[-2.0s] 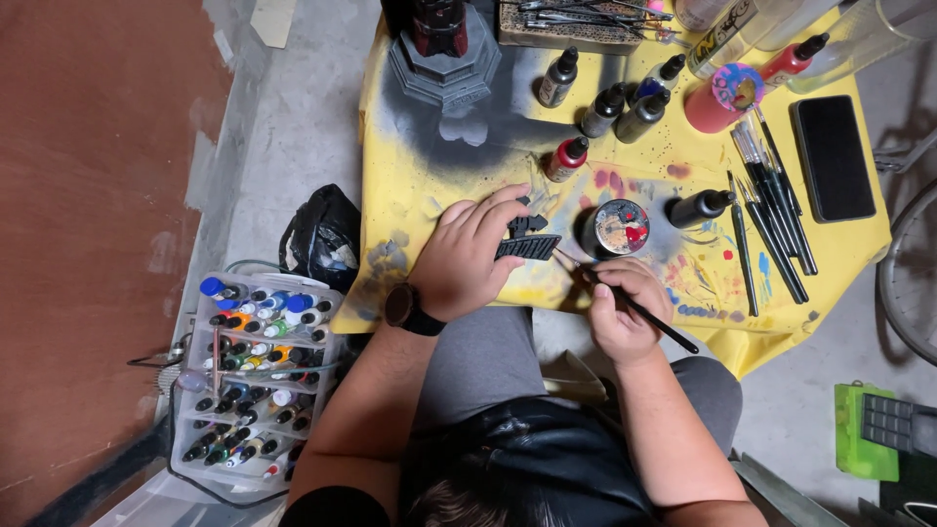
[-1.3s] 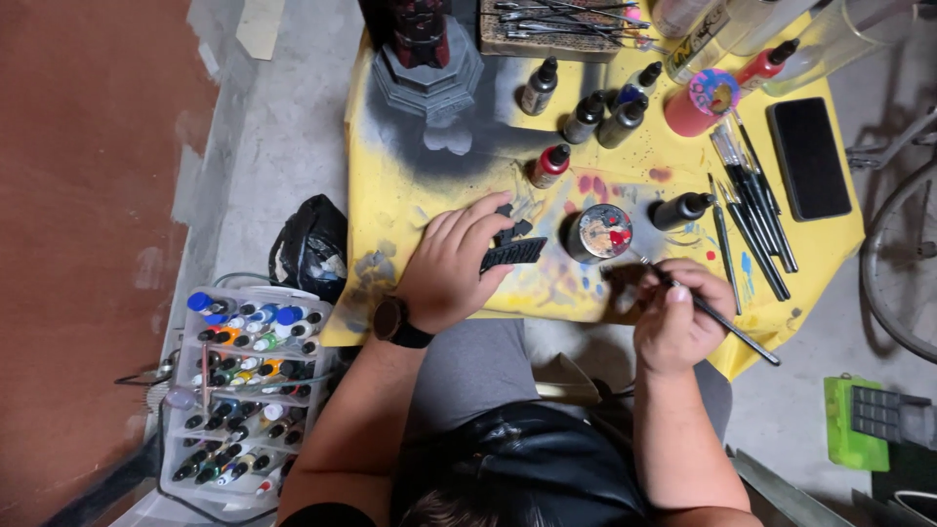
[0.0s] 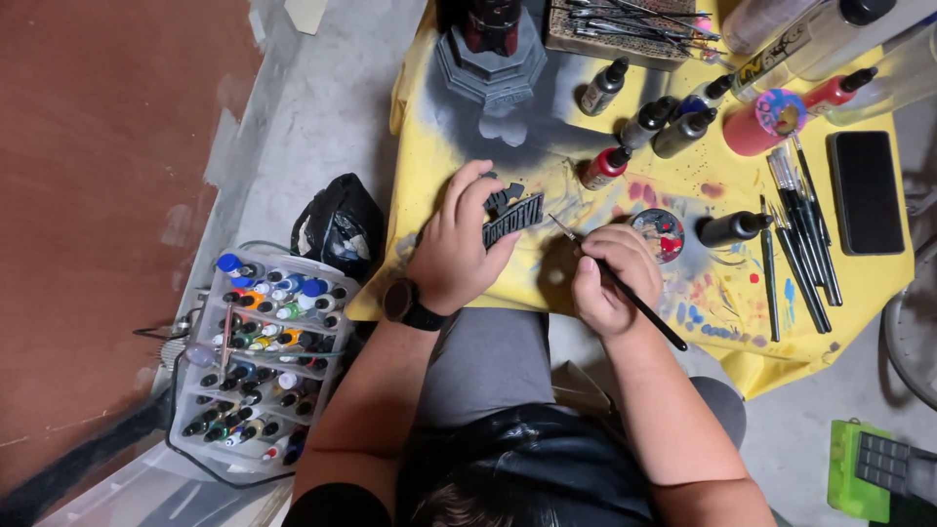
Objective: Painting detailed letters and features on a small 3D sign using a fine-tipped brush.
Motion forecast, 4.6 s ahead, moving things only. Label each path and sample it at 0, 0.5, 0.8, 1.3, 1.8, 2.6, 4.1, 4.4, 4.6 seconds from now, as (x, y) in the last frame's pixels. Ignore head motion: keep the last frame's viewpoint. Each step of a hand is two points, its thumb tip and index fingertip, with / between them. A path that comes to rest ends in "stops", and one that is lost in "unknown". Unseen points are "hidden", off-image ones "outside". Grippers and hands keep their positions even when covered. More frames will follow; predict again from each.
black Daredevil sign with cross: (509, 214) (516, 227) (520, 234) stops
black fine-tipped paintbrush: (619, 284) (639, 263) (656, 268) (651, 266) (649, 266) (649, 264) (648, 267) stops
left hand: (514, 231)/(500, 185) (521, 246)/(507, 192) (521, 255)/(514, 201) stops
right hand: (582, 256)/(584, 249) (606, 241)/(601, 241) (620, 248)/(616, 247) (610, 247)/(609, 247) (610, 247)/(606, 246) (609, 245)/(607, 243) (607, 251)/(604, 250) (607, 252)/(603, 253) (601, 257)/(599, 258)

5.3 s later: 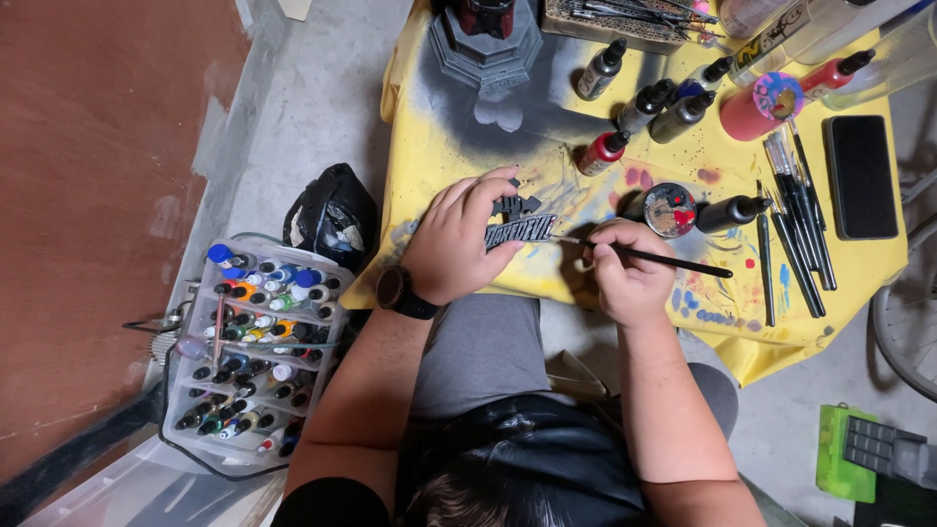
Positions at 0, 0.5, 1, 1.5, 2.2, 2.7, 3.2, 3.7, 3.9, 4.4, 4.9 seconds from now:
black fine-tipped paintbrush: (641, 255) (641, 256) (640, 258) (640, 258) (642, 251) (642, 251) (639, 257) (643, 252) (640, 256) (639, 258) (696, 291)
right hand: (598, 243)/(596, 246) (597, 243)/(595, 247) (597, 243)/(595, 248) (595, 244)/(594, 248) (604, 233)/(598, 234) (603, 234)/(598, 235) (598, 240)/(595, 243) (603, 236)/(599, 238) (600, 239)/(597, 242) (595, 244)/(593, 249) (664, 268)/(665, 266)

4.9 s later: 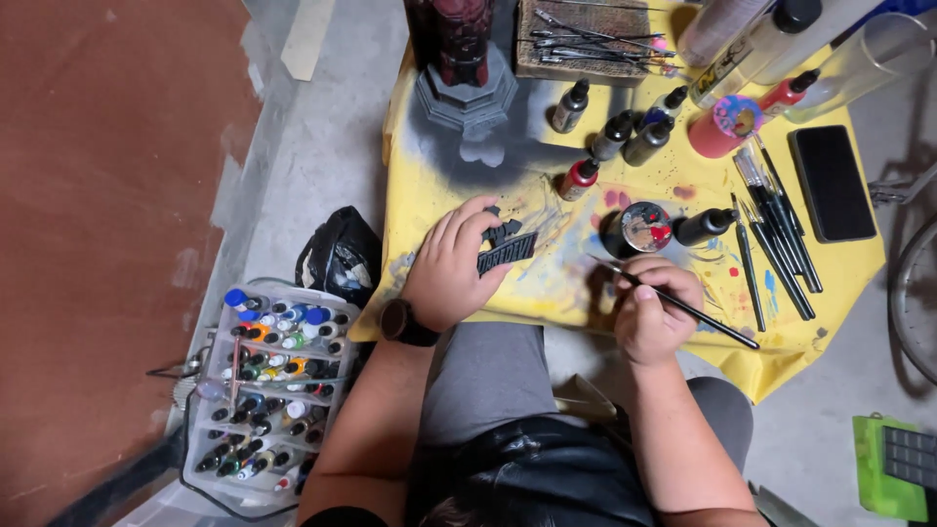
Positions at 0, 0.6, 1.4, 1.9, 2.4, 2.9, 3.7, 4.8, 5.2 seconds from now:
black fine-tipped paintbrush: (675, 302) (734, 301) (699, 312) (633, 282) (629, 282) stops
right hand: (642, 282)/(644, 280) (704, 275)/(707, 276) (663, 282)/(663, 283) (597, 266)/(598, 267) (592, 267)/(594, 268) (589, 269)/(588, 270) stops

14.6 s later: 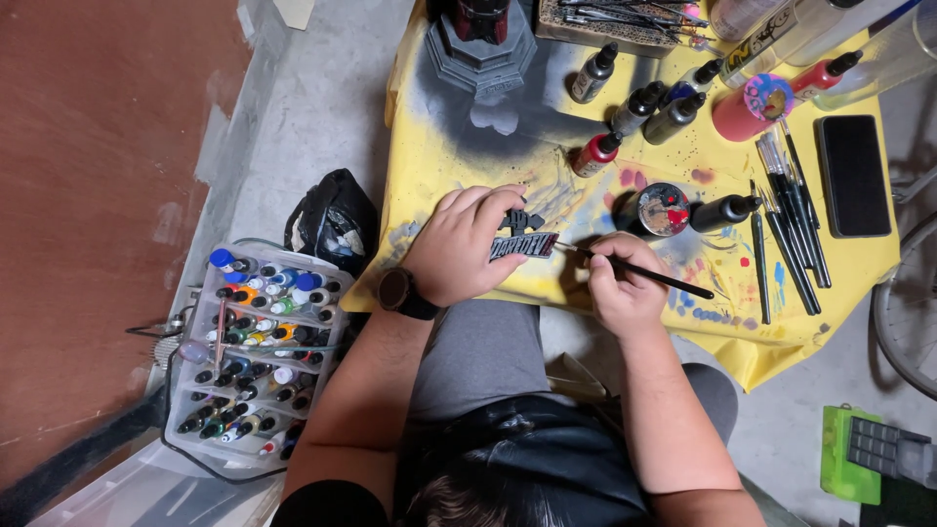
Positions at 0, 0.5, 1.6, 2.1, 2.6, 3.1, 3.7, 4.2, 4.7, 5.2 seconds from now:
black fine-tipped paintbrush: (634, 268) (637, 266) (645, 277) (655, 274) (662, 271) (752, 280) (752, 269) (632, 262) (616, 254) (597, 261)
left hand: (520, 256)/(522, 205) (520, 257)/(522, 205) (523, 254)/(521, 202) (510, 234)/(500, 200) (505, 268)/(498, 239) (524, 282)/(500, 233) (535, 278)/(505, 231) (541, 282)/(506, 236) (537, 272)/(501, 241) (532, 267)/(500, 242)
right hand: (596, 250)/(596, 253) (600, 247)/(599, 249) (610, 261)/(608, 263) (619, 258)/(616, 260) (630, 253)/(627, 256) (719, 248)/(718, 247) (723, 241)/(720, 236) (600, 247)/(598, 239) (581, 235)/(581, 237) (559, 239)/(561, 241)

